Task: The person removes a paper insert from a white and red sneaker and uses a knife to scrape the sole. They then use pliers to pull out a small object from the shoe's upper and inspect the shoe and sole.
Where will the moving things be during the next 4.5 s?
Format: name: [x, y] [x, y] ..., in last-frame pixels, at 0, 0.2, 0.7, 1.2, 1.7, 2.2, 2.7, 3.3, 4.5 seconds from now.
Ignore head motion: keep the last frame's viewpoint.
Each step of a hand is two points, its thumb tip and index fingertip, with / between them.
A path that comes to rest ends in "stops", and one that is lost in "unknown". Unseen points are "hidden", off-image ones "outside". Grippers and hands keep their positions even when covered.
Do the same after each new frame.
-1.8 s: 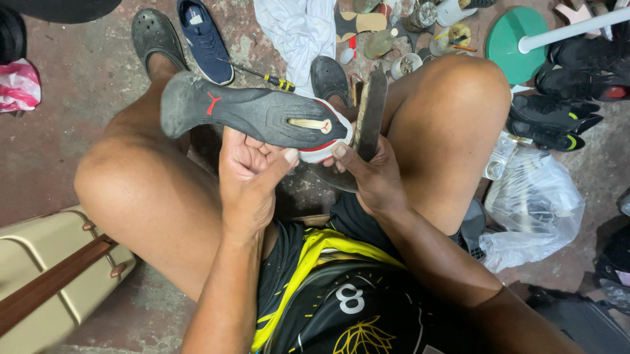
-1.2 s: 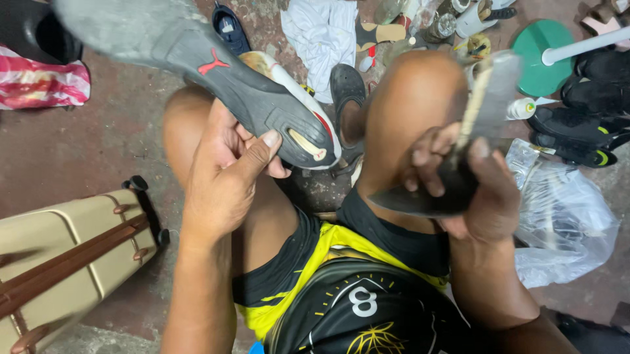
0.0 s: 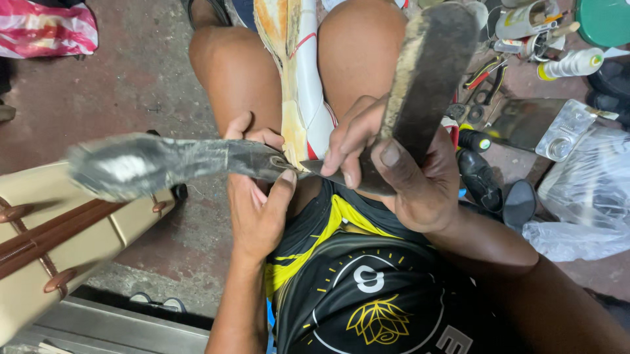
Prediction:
white and red sneaker: [295, 74] [293, 81] [298, 86] [296, 87] [297, 88] [295, 89] [295, 88] [336, 62] [329, 53]
black rubber sole: [187, 161] [209, 172] [210, 175] [210, 179] [210, 186] [208, 189] [198, 189] [101, 187] [125, 263]
large curved knife: [413, 108] [389, 107] [350, 117] [346, 106] [343, 102] [337, 103] [334, 123] [397, 148] [342, 165]
left hand: [290, 174]/[250, 120] [292, 181]/[248, 128] [297, 180]/[258, 137] [293, 179]/[249, 139] [293, 181]/[248, 145] [295, 183]/[250, 146] [288, 184]/[247, 146] [260, 174]/[241, 144] [217, 188]/[217, 162]
right hand: [386, 148]/[348, 150] [369, 144]/[328, 161] [331, 152]/[317, 166] [325, 146]/[319, 166] [319, 149]/[316, 163] [310, 145]/[313, 163] [316, 159]/[322, 167] [396, 157]/[346, 157] [289, 172]/[282, 156]

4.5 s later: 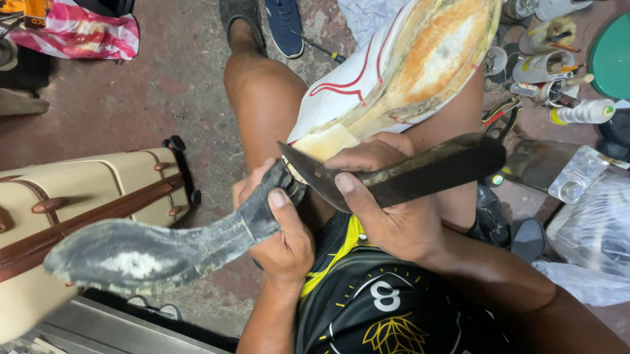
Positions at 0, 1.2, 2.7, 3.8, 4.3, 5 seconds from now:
white and red sneaker: [399, 79] [364, 94] [339, 113] [335, 114] [335, 115] [332, 121]
black rubber sole: [187, 251] [198, 255] [178, 252] [204, 244] [216, 246] [180, 259]
large curved knife: [399, 181] [401, 172] [398, 215] [399, 208] [394, 221] [376, 253]
left hand: [278, 190]/[277, 166] [240, 220]/[246, 190] [230, 216]/[235, 190] [258, 201]/[236, 176] [259, 191]/[251, 170] [247, 181]/[254, 174]
right hand: [346, 182]/[341, 167] [364, 172]/[343, 159] [342, 206]/[334, 182] [344, 195]/[335, 163] [343, 208]/[332, 182] [330, 228]/[324, 209]

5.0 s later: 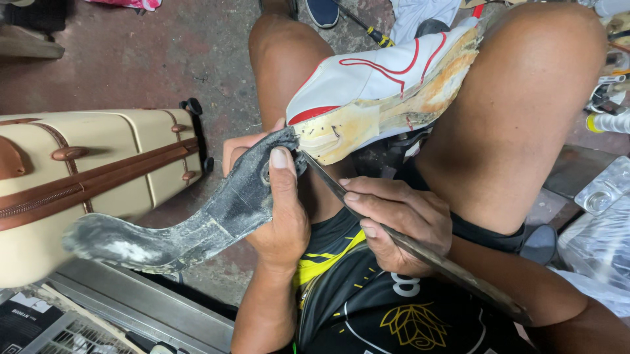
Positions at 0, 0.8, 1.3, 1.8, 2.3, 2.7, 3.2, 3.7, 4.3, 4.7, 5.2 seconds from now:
white and red sneaker: [382, 95] [381, 96] [374, 96] [374, 100] [374, 74] [367, 83] [354, 91] [361, 87] [354, 90] stops
black rubber sole: [202, 228] [197, 222] [200, 195] [195, 231] [210, 217] [222, 234] [219, 222] [214, 249] [191, 237] [189, 222] [195, 184]
large curved knife: [413, 246] [417, 250] [454, 255] [459, 230] [418, 192] [420, 195] [465, 231] [452, 237] [453, 246] [447, 246] [446, 238]
left hand: [280, 152]/[286, 146] [277, 144]/[288, 143] [260, 149]/[275, 146] [271, 165]/[275, 142] [299, 150]/[272, 134] [310, 146]/[282, 139] [300, 167]/[274, 145] [299, 173]/[284, 157] [290, 162]/[272, 143] [270, 159]/[253, 140] [242, 150]/[234, 127]
right hand: [364, 213]/[359, 193] [364, 215]/[359, 194] [400, 225]/[397, 193] [407, 198]/[399, 168] [368, 183]/[378, 125] [370, 176]/[378, 116] [381, 207]/[386, 143] [365, 213]/[367, 145] [370, 215]/[365, 161] [370, 215]/[363, 161] [383, 192]/[363, 152]

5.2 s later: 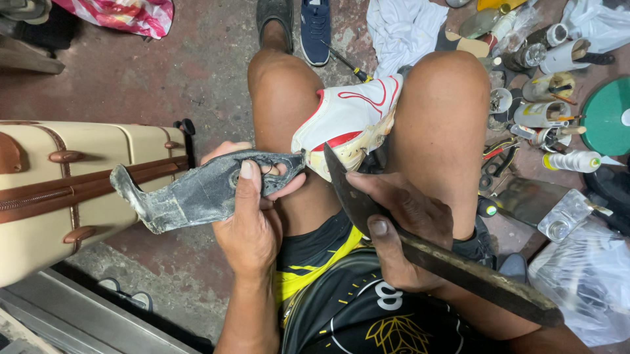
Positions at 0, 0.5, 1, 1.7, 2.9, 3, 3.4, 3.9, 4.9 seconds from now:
white and red sneaker: [349, 120] [348, 122] [353, 135] [353, 135] [353, 135] [353, 135] [353, 135] [353, 135] [306, 152]
black rubber sole: [197, 195] [177, 201] [110, 212] [148, 215] [196, 104] [189, 102] [131, 23] [209, 84] [249, 221]
large curved knife: [428, 254] [419, 256] [440, 245] [495, 220] [465, 163] [456, 172] hidden hidden hidden
left hand: [246, 167]/[239, 145] [228, 163]/[227, 142] [137, 179]/[131, 150] [236, 167]/[214, 141] [167, 137]/[257, 119] [174, 129]/[253, 117] [206, 112]/[218, 106] [210, 124]/[212, 117] [242, 174]/[233, 138]
right hand: [375, 211]/[359, 175] [365, 213]/[354, 177] [387, 198]/[379, 158] [535, 210]/[461, 170] [467, 148]/[454, 161] [459, 152]/[449, 165] [429, 173]/[419, 174] [417, 181]/[410, 185] [411, 183]/[407, 185]

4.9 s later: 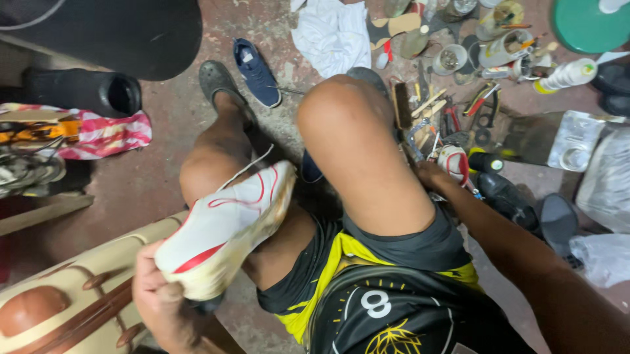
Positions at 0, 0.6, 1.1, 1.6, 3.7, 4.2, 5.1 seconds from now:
white and red sneaker: [228, 228] [116, 223] [173, 98] [171, 93] [233, 63] [225, 78] [231, 76]
black rubber sole: [205, 305] [115, 303] [169, 166] [171, 141] hidden hidden [242, 119]
wooden brush: [403, 108] [452, 86] outside [320, 70] [405, 111] stops
left hand: [175, 275]/[174, 240] [20, 279]/[54, 239] [34, 139]/[83, 102] [93, 106]/[132, 93] [220, 67]/[225, 71] [212, 69]/[212, 65] [203, 72]/[225, 64]
right hand: [409, 170]/[407, 173] [444, 103]/[461, 111] [446, 10]/outside [325, 91]/[339, 89] outside [262, 77]/[263, 64] [247, 86]/[235, 53]

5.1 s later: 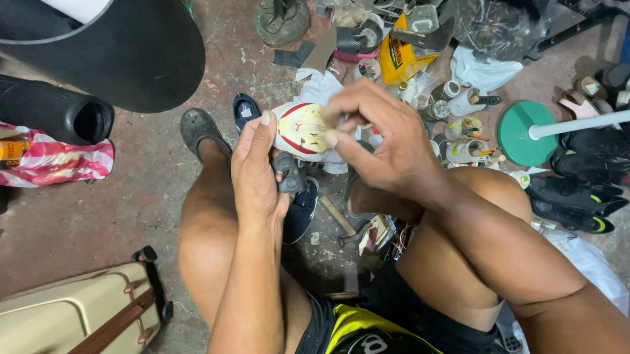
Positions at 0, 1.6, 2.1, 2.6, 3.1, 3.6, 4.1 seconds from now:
white and red sneaker: [301, 131] [297, 127] [284, 169] [300, 159] [301, 156] [319, 150] [328, 179]
black rubber sole: [288, 173] hidden hidden hidden [288, 194] [306, 193] [293, 222]
red and black pliers: hidden hidden [416, 208] [416, 208] [416, 208] [428, 211] [470, 191]
left hand: [263, 116]/[283, 113] [303, 129]/[294, 119] [272, 167]/[268, 167] [290, 164]/[283, 163] [299, 163]/[290, 158] [296, 135]/[304, 129] [251, 148]/[294, 141]
right hand: [328, 148]/[327, 114] [426, 152]/[428, 122] [407, 259]/[405, 263] [391, 246]/[388, 248] [402, 214]/[411, 214] [417, 201]/[421, 205] [469, 193]/[469, 199]

